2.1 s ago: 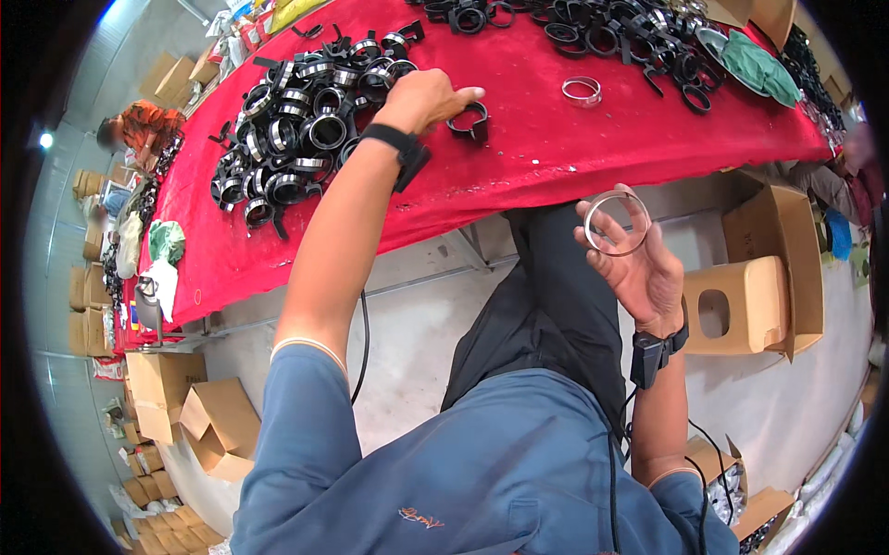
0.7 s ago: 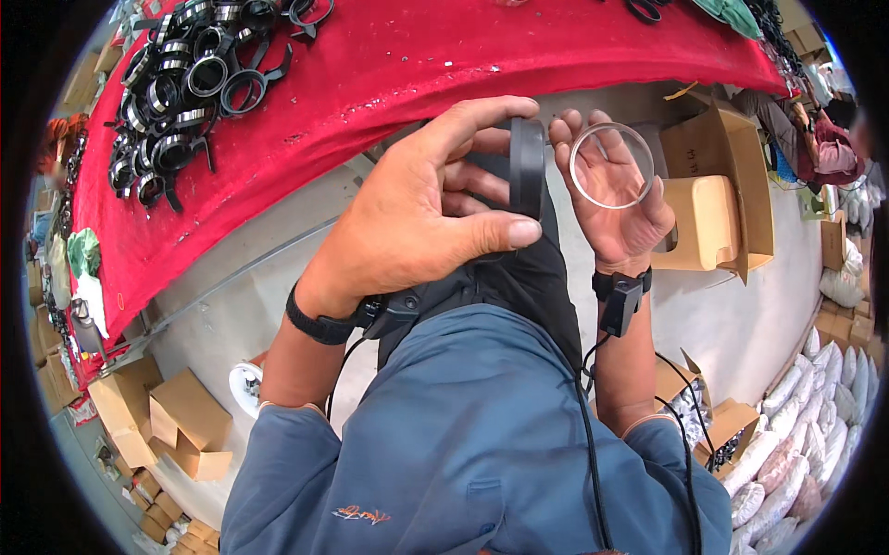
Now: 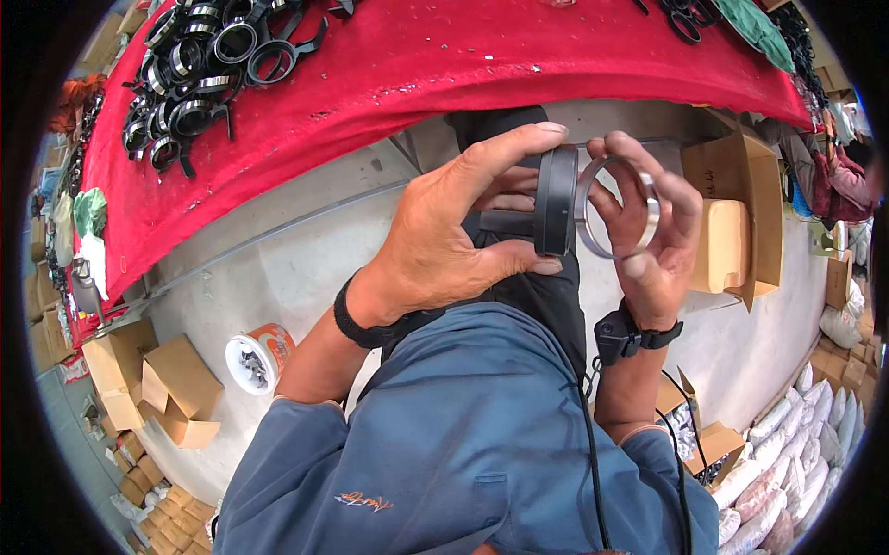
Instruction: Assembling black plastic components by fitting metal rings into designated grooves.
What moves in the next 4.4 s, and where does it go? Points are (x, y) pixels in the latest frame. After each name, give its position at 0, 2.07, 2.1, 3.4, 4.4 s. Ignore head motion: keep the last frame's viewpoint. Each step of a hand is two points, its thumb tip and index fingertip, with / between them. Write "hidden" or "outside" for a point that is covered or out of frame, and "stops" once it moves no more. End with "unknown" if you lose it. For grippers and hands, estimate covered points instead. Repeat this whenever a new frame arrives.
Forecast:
black plastic ring holder: (554, 201) (568, 204) (568, 200) (527, 141) hidden
silver metal ring: (618, 207) (569, 198) (569, 196) (529, 141) hidden
left hand: (543, 272)/(549, 128) (558, 220)/(569, 172) (559, 209)/(571, 175) (517, 113)/(507, 108) outside
right hand: (627, 276)/(662, 165) (616, 127)/(596, 159) (606, 121)/(590, 163) (621, 123)/(572, 150) (528, 12)/outside

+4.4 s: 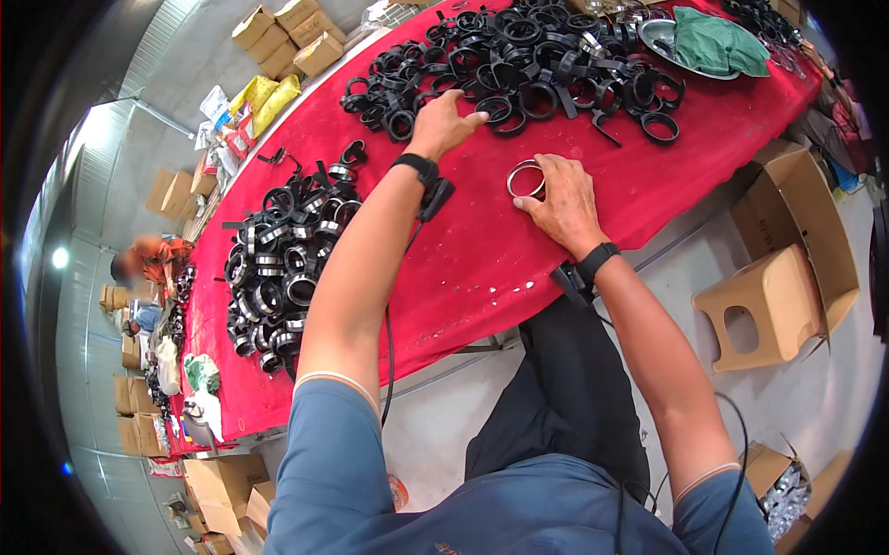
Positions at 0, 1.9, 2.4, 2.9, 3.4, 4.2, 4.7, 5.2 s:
black plastic ring holder: hidden (475, 186) (465, 305) (445, 290) (451, 284) (503, 362) (519, 378) (533, 365)
silver metal ring: (528, 180) (612, 339) (577, 362) (542, 321) (541, 365) (578, 383) (542, 448) (568, 411)
left hand: (483, 113)/(456, 93) (480, 187)/(486, 190) (441, 258)/(463, 296) (415, 233)/(417, 221) (462, 265)/(418, 269) (492, 403)/(501, 309) (512, 356)/(538, 351) (531, 403)/(530, 345)
right hand: (522, 203)/(541, 153) (661, 299)/(639, 330) (620, 326)/(582, 319) (580, 295)/(547, 286) (579, 331)/(548, 308) (629, 345)/(583, 319) (580, 433)/(538, 391) (618, 366)/(558, 358)

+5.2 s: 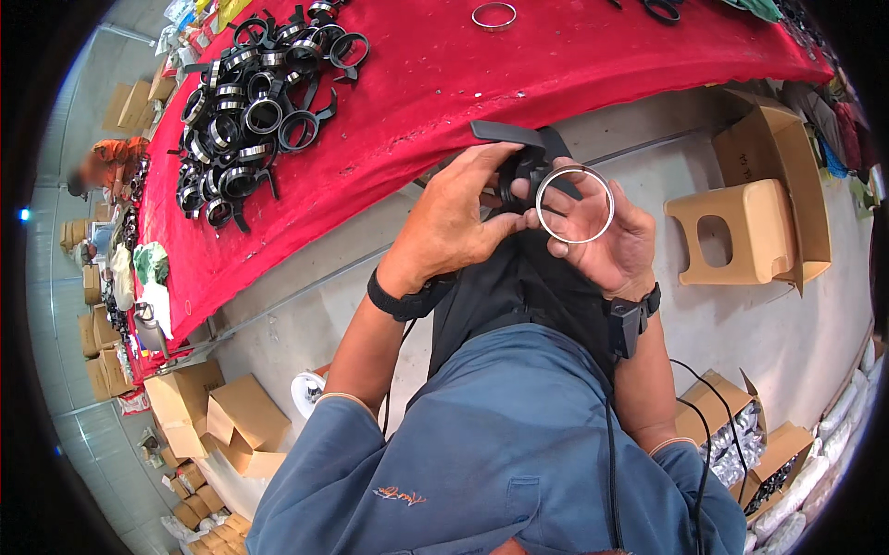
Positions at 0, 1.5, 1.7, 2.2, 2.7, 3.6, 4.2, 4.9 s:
black plastic ring holder: (522, 173) (537, 185) (542, 201) (542, 189) (563, 194) (228, 20) hidden hidden
silver metal ring: (575, 204) (549, 190) (543, 205) (541, 189) (563, 201) hidden hidden hidden
silver metal ring: (493, 15) (493, 15) (493, 15) (493, 15) (493, 15) (493, 15) (551, 28) (545, 32)
left hand: (517, 219)/(521, 146) (531, 228)/(526, 147) (524, 235)/(543, 165) (512, 142)/(509, 178) (538, 167)/(527, 198) (241, 24)/(226, 14) (270, 17)/(267, 12) outside
right hand: (624, 174)/(554, 159) (538, 219)/(562, 148) (575, 173)/(575, 141) (564, 166)/(549, 161) (607, 144)/(574, 186) (483, 35)/outside (549, 40)/(561, 37) (531, 45)/(551, 10)

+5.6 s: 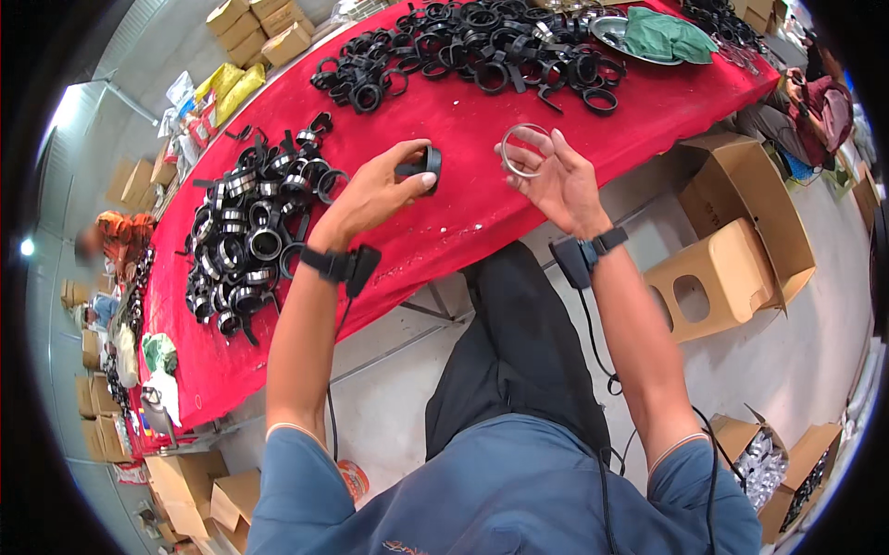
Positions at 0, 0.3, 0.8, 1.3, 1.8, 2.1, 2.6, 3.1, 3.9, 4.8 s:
silver metal ring: (528, 150) (513, 211) (494, 283) (514, 286) (547, 304) (548, 296) (536, 299) (492, 321) (472, 335) (483, 304)
black plastic ring holder: (428, 168) (409, 246) (417, 296) (425, 306) (431, 292) (441, 307) (445, 312) (470, 325) (468, 332) (483, 304)
left hand: (430, 181)/(425, 144) (383, 250)/(407, 208) (392, 313)/(415, 245) (415, 328)/(421, 252) (419, 302)/(406, 253) (425, 316)/(429, 267) (426, 316)/(438, 269) (477, 355)/(468, 279) (476, 363)/(469, 279) (444, 279)/(472, 295)
right hand: (556, 127)/(516, 129) (551, 180)/(492, 179) (561, 258)/(495, 213) (568, 284)/(528, 232) (596, 289)/(545, 237) (601, 271)/(539, 241) (584, 267)/(524, 275) (493, 350)/(501, 281) (485, 361)/(481, 298) (533, 266)/(516, 285)

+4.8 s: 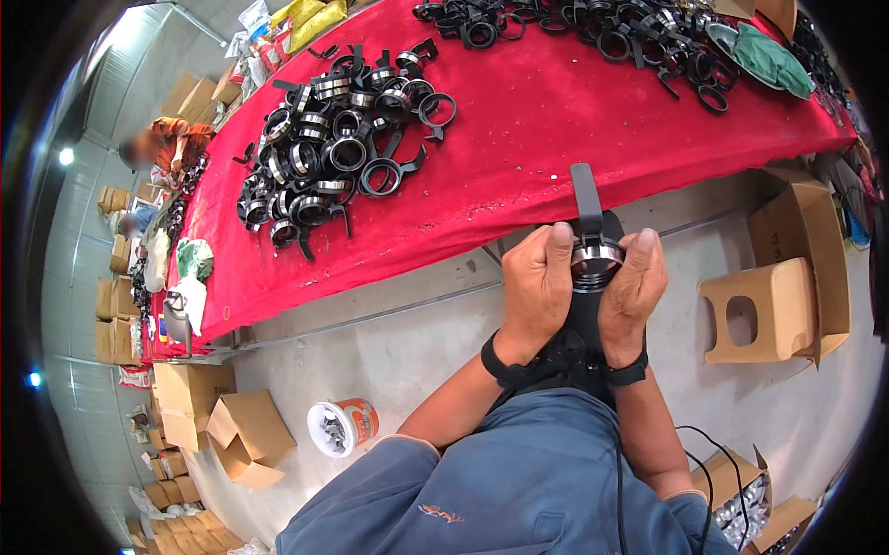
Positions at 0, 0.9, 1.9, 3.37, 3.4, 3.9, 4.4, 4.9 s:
black plastic ring holder: (479, 33) (479, 33) (479, 33) (511, 54) (513, 60) (522, 97) stops
silver metal ring: hidden hidden hidden hidden hidden hidden (664, 25) (657, 0)
left hand: (561, 223)/(575, 249) (584, 225)/(573, 255) (334, 62)/(326, 59) (504, 70)/(494, 73) (510, 76)/(499, 79) (523, 127)/(512, 122) (525, 139)/(519, 128) (525, 135)/(518, 126)
right hand: (648, 232)/(620, 249) (649, 200)/(619, 239) (616, 113)/(612, 137) (598, 125)/(606, 144) (598, 125)/(607, 143) (622, 101)/(624, 113) (664, 29)/(671, 27) (654, 1)/(655, 6)

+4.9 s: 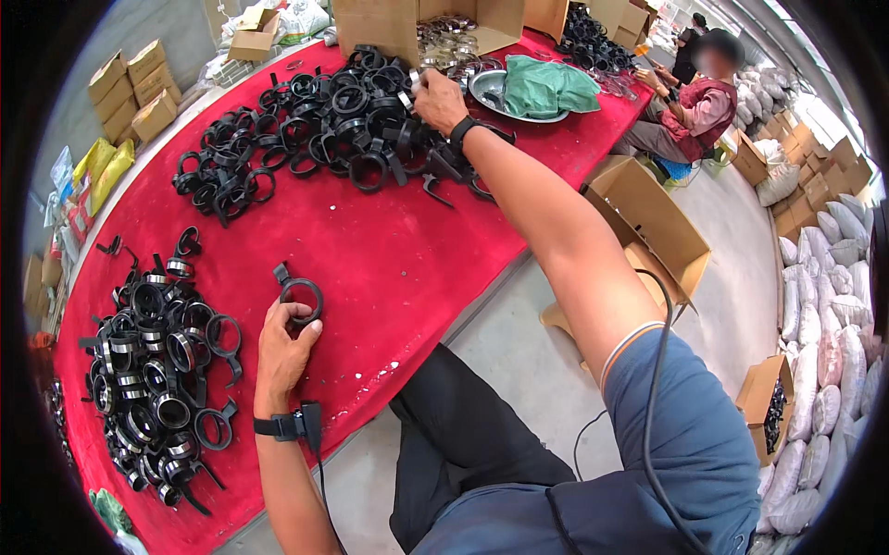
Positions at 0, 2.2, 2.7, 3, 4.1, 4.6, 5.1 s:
black plastic ring holder: (300, 300) (330, 376) (333, 360) (391, 468) (426, 460) (431, 457) (450, 470)
silver metal ring: (415, 80) (377, 311) (498, 392) (498, 413) (445, 452) (442, 452) (432, 452)
left hand: (315, 326)/(305, 315) (323, 358)/(291, 315) (336, 354)/(305, 312) (378, 464)/(355, 371) (445, 480)/(406, 413) (447, 480)/(405, 408) (422, 468)/(402, 429)
right hand: (412, 84)/(414, 88) (381, 331)/(371, 285) (556, 378)/(473, 338) (556, 400)/(475, 356) (454, 475)/(442, 422) (452, 475)/(439, 437) (467, 436)/(455, 402)

